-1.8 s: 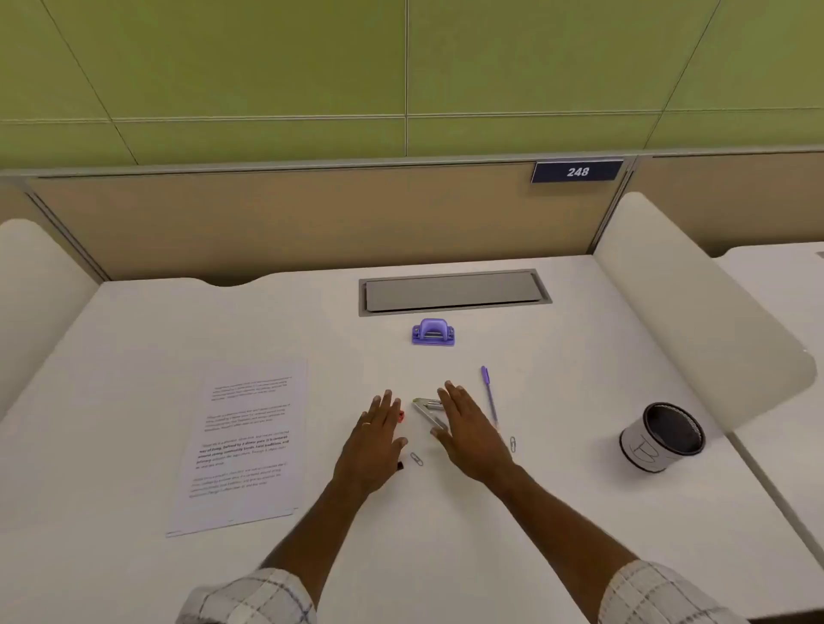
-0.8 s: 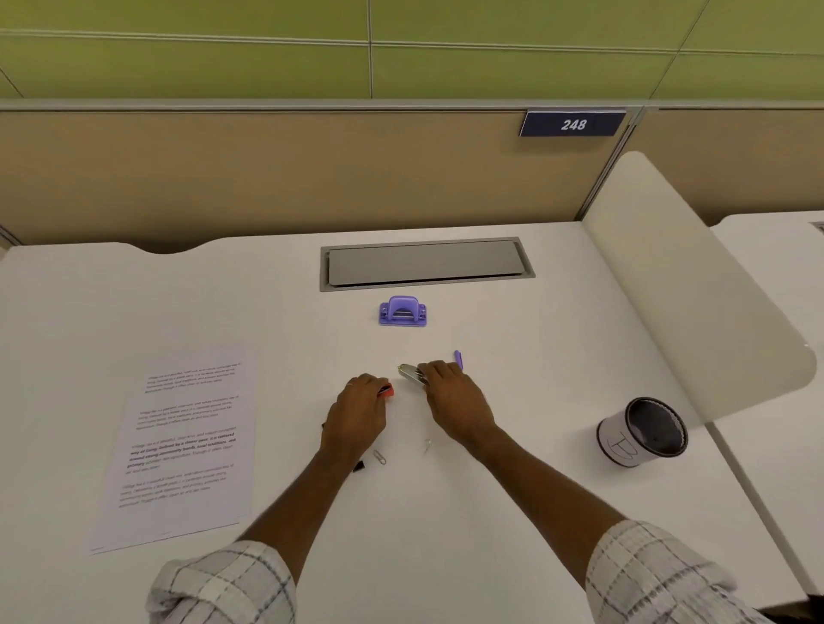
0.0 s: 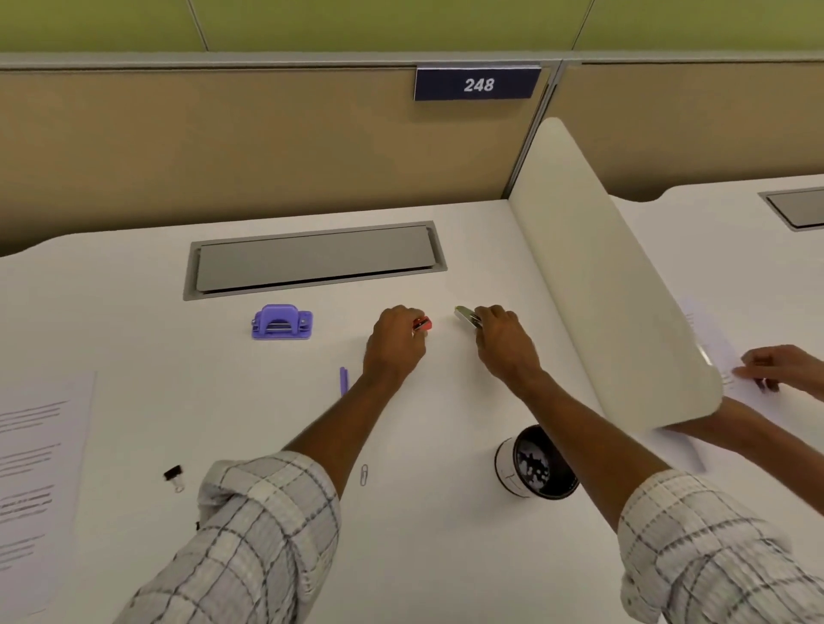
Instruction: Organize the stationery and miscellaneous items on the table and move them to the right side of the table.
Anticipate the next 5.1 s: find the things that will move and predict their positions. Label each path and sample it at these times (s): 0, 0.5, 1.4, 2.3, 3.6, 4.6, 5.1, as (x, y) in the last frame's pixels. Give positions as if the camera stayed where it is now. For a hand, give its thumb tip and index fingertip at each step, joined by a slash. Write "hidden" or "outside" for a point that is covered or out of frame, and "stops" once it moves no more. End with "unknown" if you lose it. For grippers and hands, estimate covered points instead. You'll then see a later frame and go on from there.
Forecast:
purple pen: (344, 382) (344, 382) (344, 382) (327, 411) (453, 319) (459, 334) (459, 334)
black binder clip: (174, 476) (174, 476) (174, 476) hidden (398, 327) (408, 326) (408, 326)
left hand: (421, 328)/(419, 316) (435, 336)/(425, 314) (286, 393)/(267, 358) (165, 491)/(175, 465) (392, 326)/(399, 317) (342, 370)/(337, 344) (248, 441)/(249, 407)
right hand: (484, 327)/(482, 317) (473, 332)/(476, 314) (339, 386)/(355, 350) (335, 451)/(329, 429) (478, 342)/(466, 332) (404, 375)/(414, 347) (360, 460)/(365, 435)

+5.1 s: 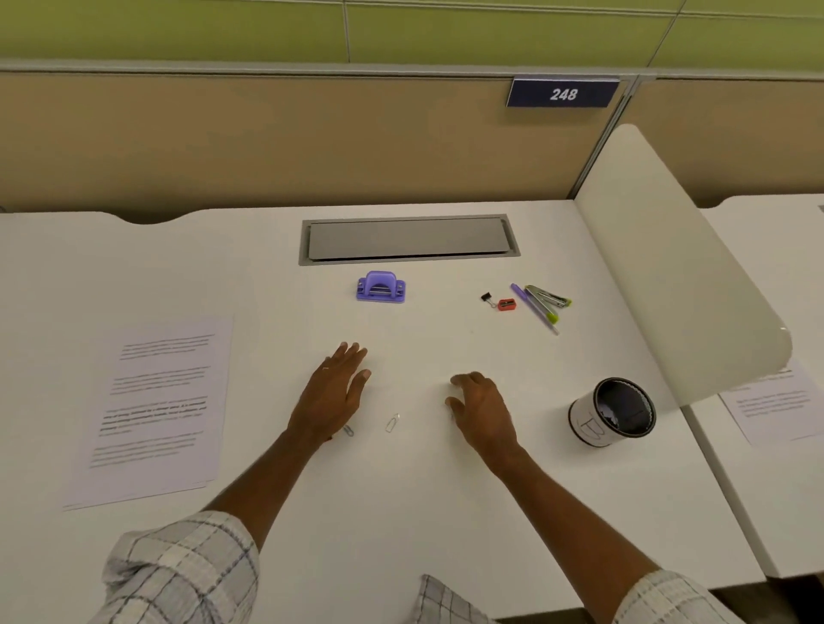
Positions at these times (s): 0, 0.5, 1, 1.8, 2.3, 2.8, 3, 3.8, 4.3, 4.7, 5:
black binder clip: hidden (323, 436) hidden hidden hidden hidden hidden (347, 412) (375, 397) (436, 356) (470, 327)
blue paper clip: (348, 431) (348, 431) (348, 431) (347, 430) (349, 432) (352, 420) (353, 416) (358, 398) (385, 382) (443, 342) (476, 313)
silver paper clip: (393, 422) (393, 422) (393, 422) (388, 428) (390, 427) (405, 419) (405, 419) (445, 384) (469, 363) (522, 337) hidden
blue paper clip: hidden hidden hidden hidden hidden hidden hidden hidden hidden (514, 352) (531, 338)
left hand: (363, 372)/(361, 347) (336, 435)/(341, 411) (317, 419)/(328, 406) (345, 413)/(343, 412) (344, 435)/(337, 435) (354, 419)/(351, 410) (368, 404)/(379, 391) (350, 383)/(368, 387) (378, 366)/(394, 373) (441, 323)/(451, 333) (482, 288)/(485, 304)
right hand: (452, 399)/(455, 381) (461, 421)/(450, 412) (421, 415)/(404, 407) (401, 422)/(402, 425) (419, 432)/(412, 421) (435, 410)/(431, 412) (420, 422)/(426, 418) (420, 432)/(403, 418) (463, 377)/(452, 372) (521, 343)/(507, 340) (547, 316)/(529, 324)

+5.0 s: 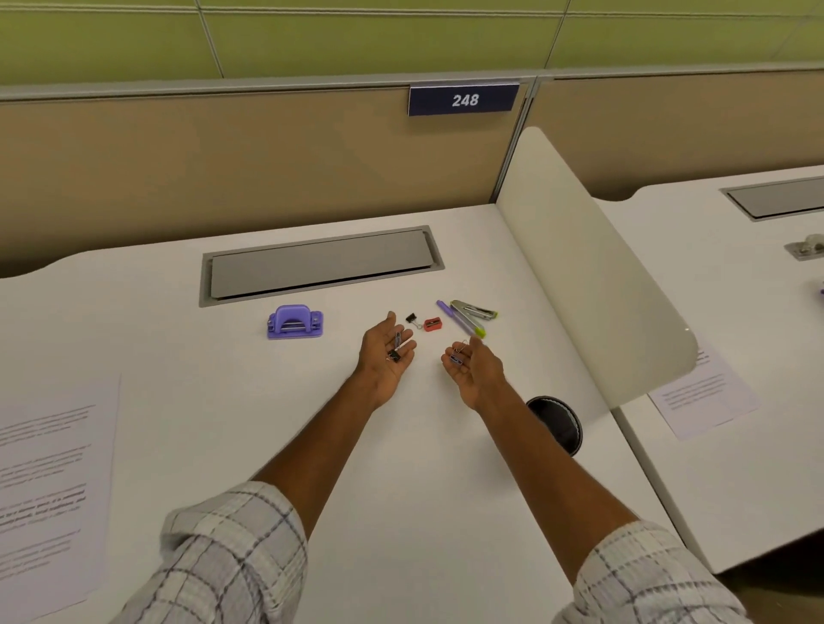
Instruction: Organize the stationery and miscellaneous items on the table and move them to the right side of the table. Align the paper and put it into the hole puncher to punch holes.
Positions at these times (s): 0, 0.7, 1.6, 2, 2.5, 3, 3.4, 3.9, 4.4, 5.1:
black binder clip: (394, 355) (424, 308) stops
blue paper clip: (398, 341) hidden hidden hidden (426, 302) stops
blue paper clip: (458, 360) (459, 337) hidden hidden (458, 339) stops
stack of printed paper: (41, 502) (41, 502) (41, 502) (41, 502) (41, 502) (41, 502) (41, 502) (41, 502) (41, 502) (125, 474)
left hand: (397, 317)/(406, 330) (423, 268)/(426, 283) (407, 329)/(398, 308) (363, 361)/(351, 336) (338, 377)/(321, 349) (272, 410)/(250, 377) (130, 488)/(103, 447) outside outside (3, 577)/outside
right hand: (470, 337)/(453, 346) (476, 318)/(464, 321) (444, 344)/(449, 311) (423, 318)/(430, 296) (392, 352)/(402, 326) (319, 386)/(333, 348) (200, 447)/(223, 396) (31, 533)/(57, 465) outside/(15, 460) (38, 421)/(55, 381)

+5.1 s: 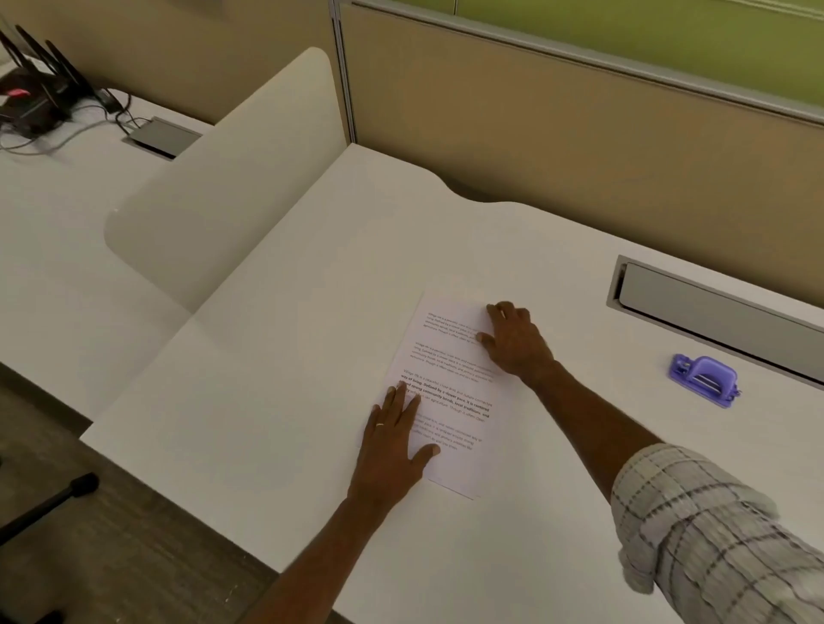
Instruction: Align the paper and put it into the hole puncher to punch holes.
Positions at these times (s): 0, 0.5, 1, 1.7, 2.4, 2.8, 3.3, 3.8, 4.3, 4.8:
stack of printed paper: (444, 389) (451, 387) (451, 386) (450, 380) (515, 429) (618, 477) (685, 471) (674, 442) stops
left hand: (435, 441)/(413, 389) (437, 440)/(413, 389) (436, 441)/(410, 389) (379, 419)/(337, 406) (426, 431)/(435, 413) (529, 432)/(544, 426) (609, 418)/(605, 412) (609, 385)/(597, 371) stops
right hand: (481, 335)/(494, 308) (467, 318)/(486, 311) (478, 317)/(477, 304) (507, 326)/(502, 322) (597, 391)/(594, 388) (729, 479)/(720, 473) (804, 508)/(804, 503) (785, 487)/(775, 479) (778, 488)/(773, 474) (800, 470)/(793, 467)

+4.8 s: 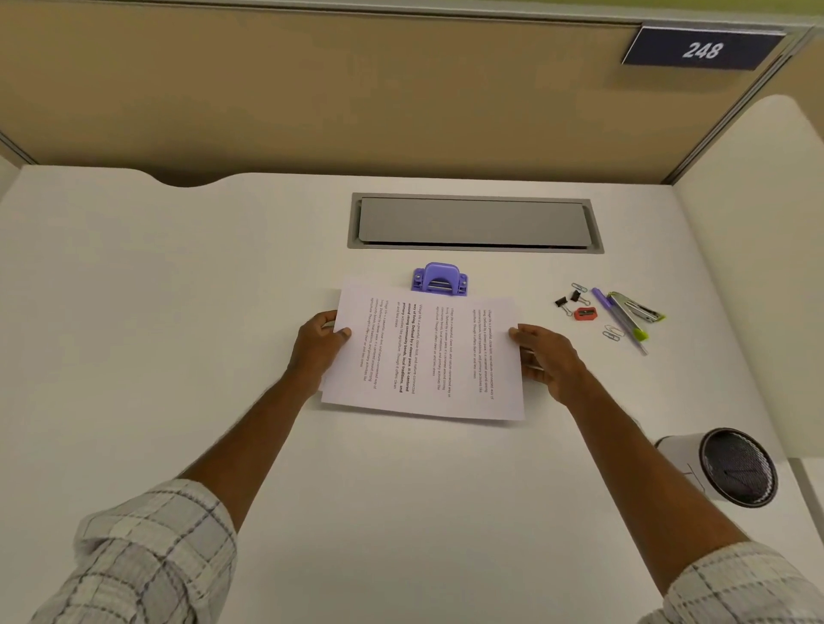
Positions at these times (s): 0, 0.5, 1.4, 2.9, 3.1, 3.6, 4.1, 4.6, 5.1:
stack of printed paper: (425, 351) (427, 347) (428, 339) stops
left hand: (347, 328)/(343, 317) (347, 330)/(348, 317) (355, 311)/(343, 290) (461, 372)/(444, 324) (460, 373)/(443, 326) (461, 372)/(445, 327) (385, 326)/(350, 300) (368, 333)/(336, 305) (362, 327)/(337, 312)
right hand: (511, 331)/(509, 330) (511, 333)/(510, 331) (512, 327)/(513, 325) (446, 266)/(446, 261) (445, 266)/(442, 262) (444, 270)/(440, 265) (502, 281)/(503, 284) (501, 315)/(513, 318) (497, 316)/(502, 316)

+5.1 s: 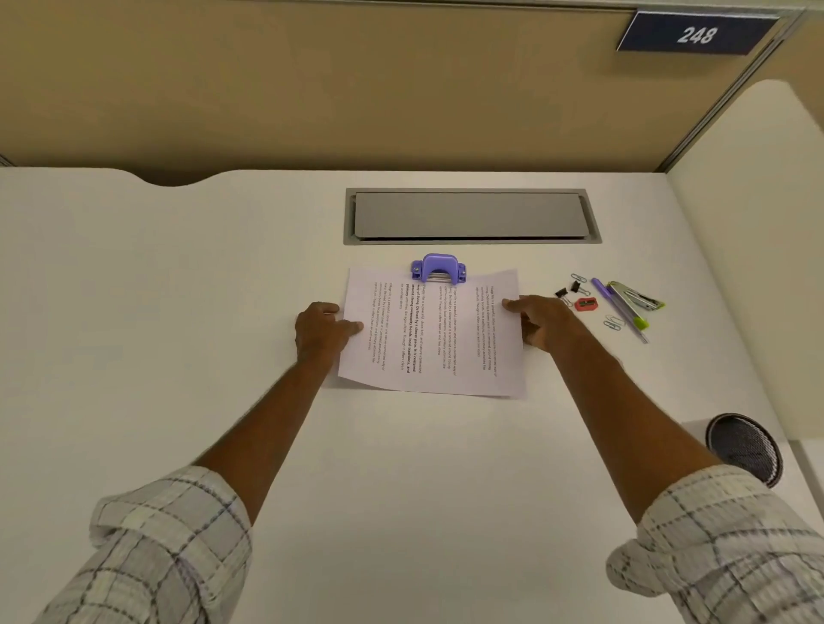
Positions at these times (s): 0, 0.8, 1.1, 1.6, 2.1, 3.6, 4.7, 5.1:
stack of printed paper: (433, 331) (435, 335) (434, 337) (438, 350) (424, 363) (482, 376) (509, 429) (515, 412)
left hand: (362, 324)/(335, 310) (349, 322)/(342, 318) (353, 332)/(335, 320) (359, 356)/(342, 341) (350, 399)/(334, 383) (402, 358)/(409, 336) (401, 413)/(414, 379) (414, 410)/(427, 384)
right hand: (498, 309)/(503, 308) (499, 322)/(500, 323) (497, 324)/(497, 325) (499, 319)/(499, 323) (504, 367)/(498, 354) (529, 393)/(529, 363) (533, 452)/(549, 420) (536, 438)/(550, 406)

